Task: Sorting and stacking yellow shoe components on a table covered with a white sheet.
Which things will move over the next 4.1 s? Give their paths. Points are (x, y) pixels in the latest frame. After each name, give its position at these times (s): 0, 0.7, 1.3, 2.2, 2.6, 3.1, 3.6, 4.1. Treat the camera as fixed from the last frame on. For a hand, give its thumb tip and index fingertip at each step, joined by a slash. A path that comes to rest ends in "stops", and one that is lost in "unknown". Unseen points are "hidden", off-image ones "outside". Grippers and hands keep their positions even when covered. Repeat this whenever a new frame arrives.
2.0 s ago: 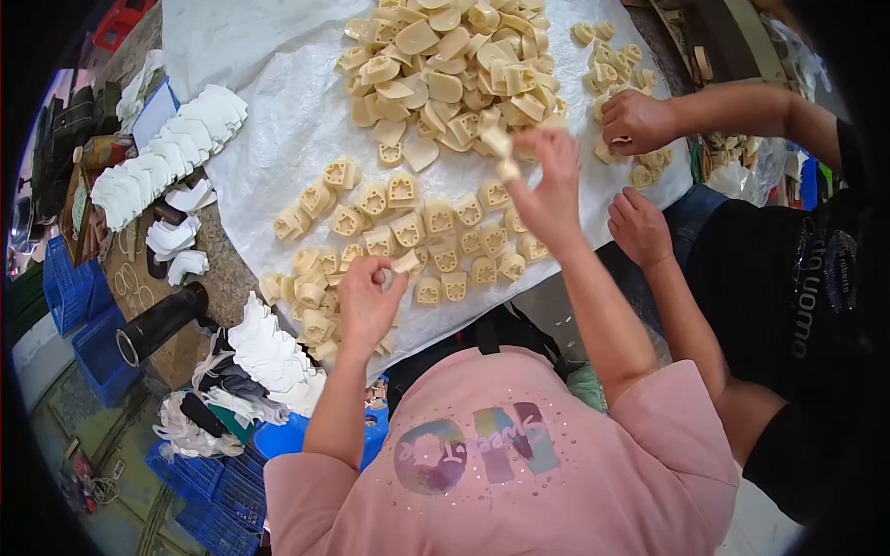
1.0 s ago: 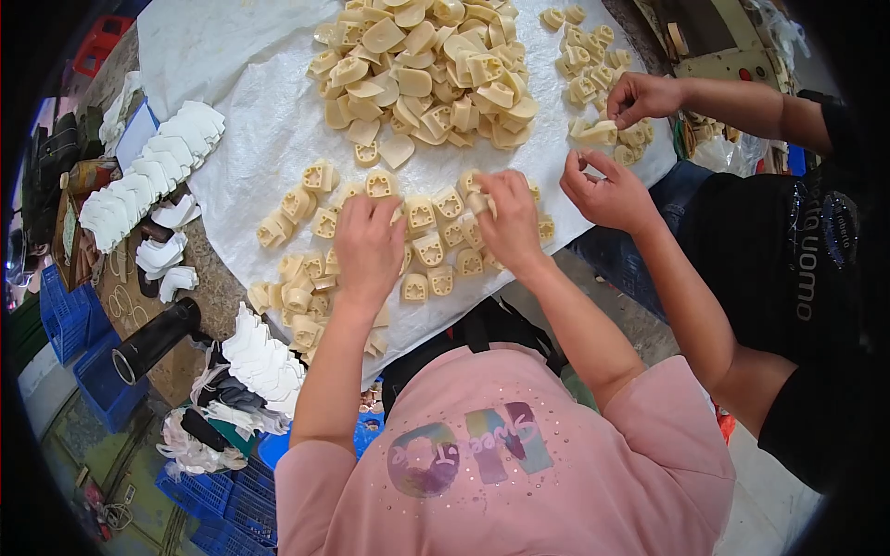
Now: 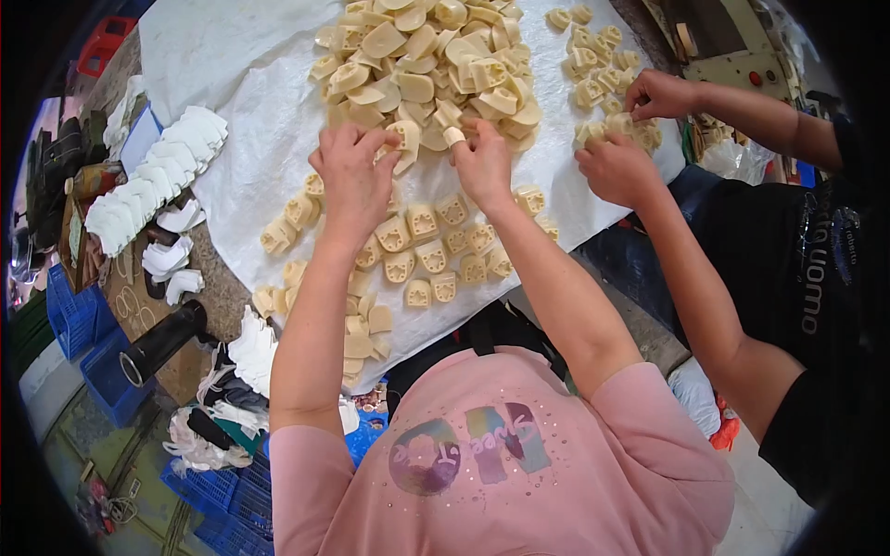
yellow plastic heel piece: (402, 139) (433, 255) (433, 258) (433, 263) (448, 247) hidden hidden hidden
yellow plastic heel piece: (446, 115) (443, 119) (468, 134) (467, 260) (495, 201) (498, 207) hidden hidden
left hand: (395, 155)/(395, 142) (426, 276)/(427, 264) (444, 220)/(444, 213) (450, 271)/(450, 253) (440, 260)/(430, 244) (468, 243)/(463, 223) (477, 155)/(490, 133) (479, 97)/(483, 81)
right hand: (453, 140)/(460, 128) (451, 137)/(463, 126) (489, 155)/(493, 148) (479, 267)/(482, 245) (505, 213)/(506, 194) (507, 195)/(496, 179) (533, 131)/(537, 123) (540, 133)/(543, 127)

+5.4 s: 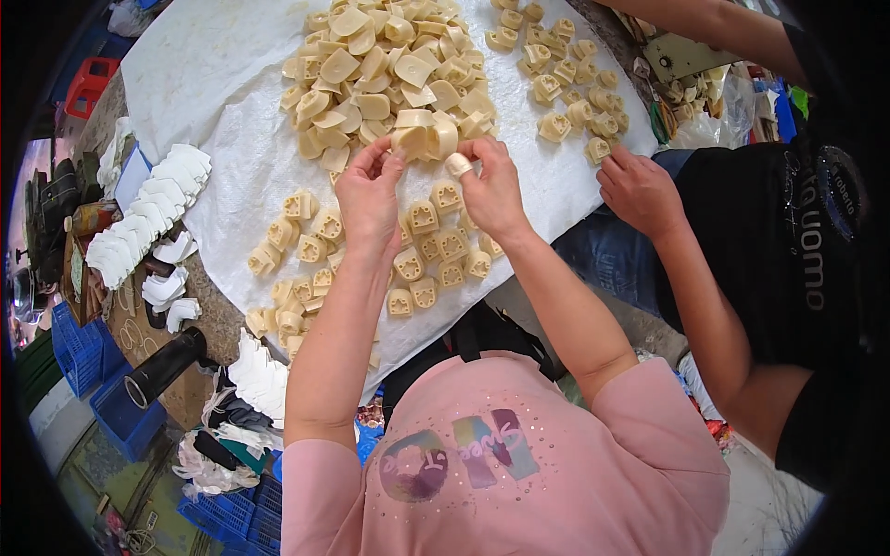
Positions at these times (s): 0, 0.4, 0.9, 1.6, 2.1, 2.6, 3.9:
yellow plastic heel piece: (412, 138) (368, 140) (377, 158) (467, 256) (495, 268) (509, 241) hidden
yellow plastic heel piece: (442, 136) (485, 158) (499, 196) stops
yellow plastic heel piece: (413, 120) (371, 116) (387, 138) (484, 239) (512, 260) (534, 231) hidden
left hand: (402, 148)/(391, 136) (357, 145)/(351, 137) (362, 169)/(358, 156) (454, 260)/(454, 244) (486, 272)/(488, 257) (495, 257)/(508, 242) (406, 152)/(389, 136)
right hand: (448, 164)/(453, 154) (506, 179)/(497, 170) (497, 226)/(497, 212) (503, 247)/(497, 231) (524, 277)/(513, 255) (536, 246)/(545, 230) (459, 141)/(457, 121)

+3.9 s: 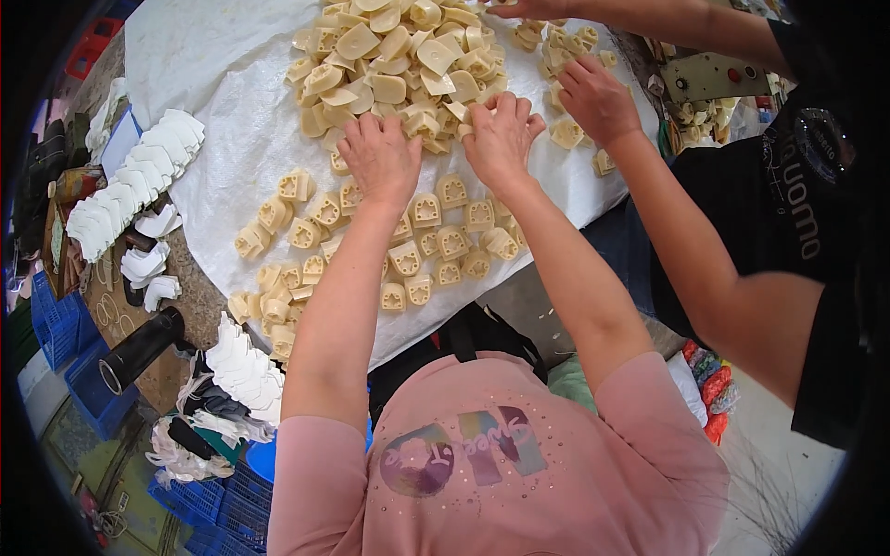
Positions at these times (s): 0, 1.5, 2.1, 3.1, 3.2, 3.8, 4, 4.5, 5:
yellow plastic heel piece: (419, 125) (436, 282) (419, 288) hidden hidden hidden hidden hidden hidden
yellow plastic heel piece: (459, 114) (450, 263) (448, 269) hidden hidden hidden hidden hidden hidden
yellow plastic heel piece: hidden hidden hidden (389, 88) (389, 88) (387, 90) (377, 148) (371, 274) hidden
yellow plastic heel piece: hidden (488, 139) (488, 139) (488, 139) (488, 139) (485, 138) (486, 139) (481, 145) (433, 228)
left hand: (415, 141)/(399, 122) (434, 296)/(428, 279) (419, 315)/(412, 299) (410, 195)/(413, 174) (410, 179)/(414, 157) (406, 139)/(406, 126) (387, 159)/(373, 140) (373, 292)/(363, 269) (370, 283)/(368, 262)
right hand: (471, 136)/(471, 115) (462, 281)/(458, 261) (463, 287)/(458, 280) (476, 230)/(473, 211) (478, 225)/(474, 205) (503, 146)/(508, 143) (505, 145)/(508, 144) (504, 157)/(511, 144) (463, 225)/(457, 208)

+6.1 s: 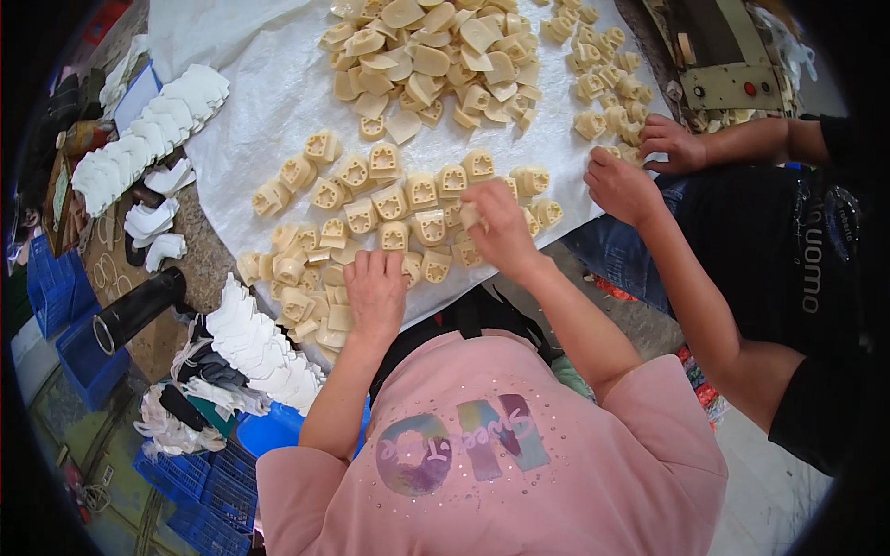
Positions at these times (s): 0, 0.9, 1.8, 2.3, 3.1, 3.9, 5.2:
yellow plastic heel piece: hidden (459, 142) (478, 168) hidden hidden hidden hidden
yellow plastic heel piece: hidden hidden hidden (411, 93) (386, 158) (371, 195) hidden
yellow plastic heel piece: hidden hidden (475, 100) (497, 144) (413, 152) (444, 169) (444, 169)
left hand: (403, 277)/(399, 260) (377, 259)/(374, 249) (411, 120)/(403, 102) (414, 97)/(397, 97) (379, 178)/(370, 161) (376, 215)/(381, 196) (426, 143)/(422, 132)
right hand: (473, 220)/(463, 199) (482, 164)/(476, 157) (485, 122)/(478, 108) (507, 169)/(500, 163) (433, 174)/(429, 150) (455, 131)/(444, 111) (464, 146)/(461, 137)

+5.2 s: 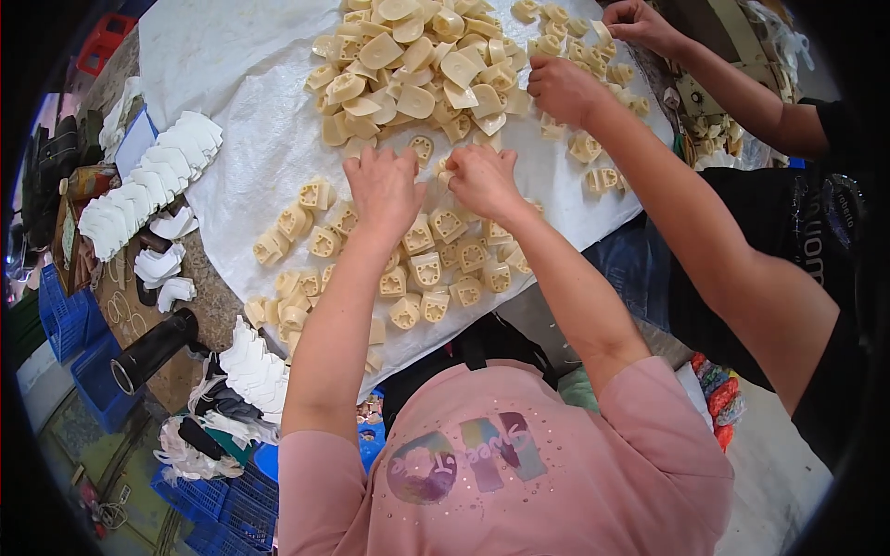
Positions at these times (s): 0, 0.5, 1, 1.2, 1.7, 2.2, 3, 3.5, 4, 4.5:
yellow plastic heel piece: (359, 146) (359, 146) (359, 146) (359, 146) (361, 149) (327, 148) (333, 163) hidden hidden hidden
yellow plastic heel piece: hidden hidden (416, 151) (428, 158) (440, 171) hidden hidden hidden hidden hidden
yellow plastic heel piece: hidden hidden hidden hidden hidden hidden hidden hidden (346, 115) (313, 116)
left hand: (416, 184)/(410, 173) (391, 180)/(394, 162) (350, 185)/(344, 167) (345, 179)/(338, 164) (350, 161)/(337, 164) (319, 160)/(317, 161) (333, 179)/(331, 174) (362, 185)/(359, 185) (355, 133)/(357, 111) (317, 135)/(305, 123)
right hand: (455, 182)/(451, 173) (455, 185)/(447, 179) (427, 159)/(422, 154) (447, 163)/(437, 158) (463, 164)/(446, 155) (428, 156)/(412, 143) (386, 162)/(384, 155) (404, 155)/(397, 143) (414, 106)/(409, 98) (444, 104)/(436, 101)

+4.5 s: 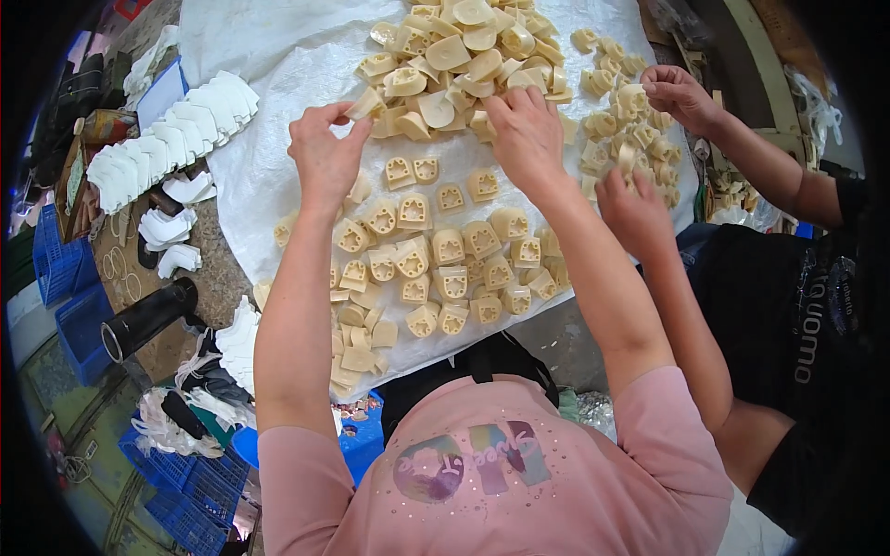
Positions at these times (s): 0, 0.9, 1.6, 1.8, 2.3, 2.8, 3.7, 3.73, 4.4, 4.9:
yellow plastic heel piece: hidden (416, 128) (404, 143) (427, 161) (419, 164) (420, 164) hidden hidden hidden hidden
left hand: (365, 124)/(354, 109) (402, 143)/(411, 117) (395, 157)/(393, 136) (414, 163)/(417, 144) (398, 154)/(400, 142) (379, 142)/(377, 132) (275, 195)/(280, 169) (272, 200)/(279, 171) (259, 189)/(257, 169) (398, 137)/(391, 128)
right hand: (499, 121)/(492, 116) (457, 126)/(450, 115) (471, 173)/(468, 174) (462, 197)/(461, 197) (467, 148)/(465, 140) (460, 142)/(456, 142) (376, 161)/(362, 158) (389, 155)/(372, 148) (416, 87)/(423, 74) (453, 90)/(451, 80)

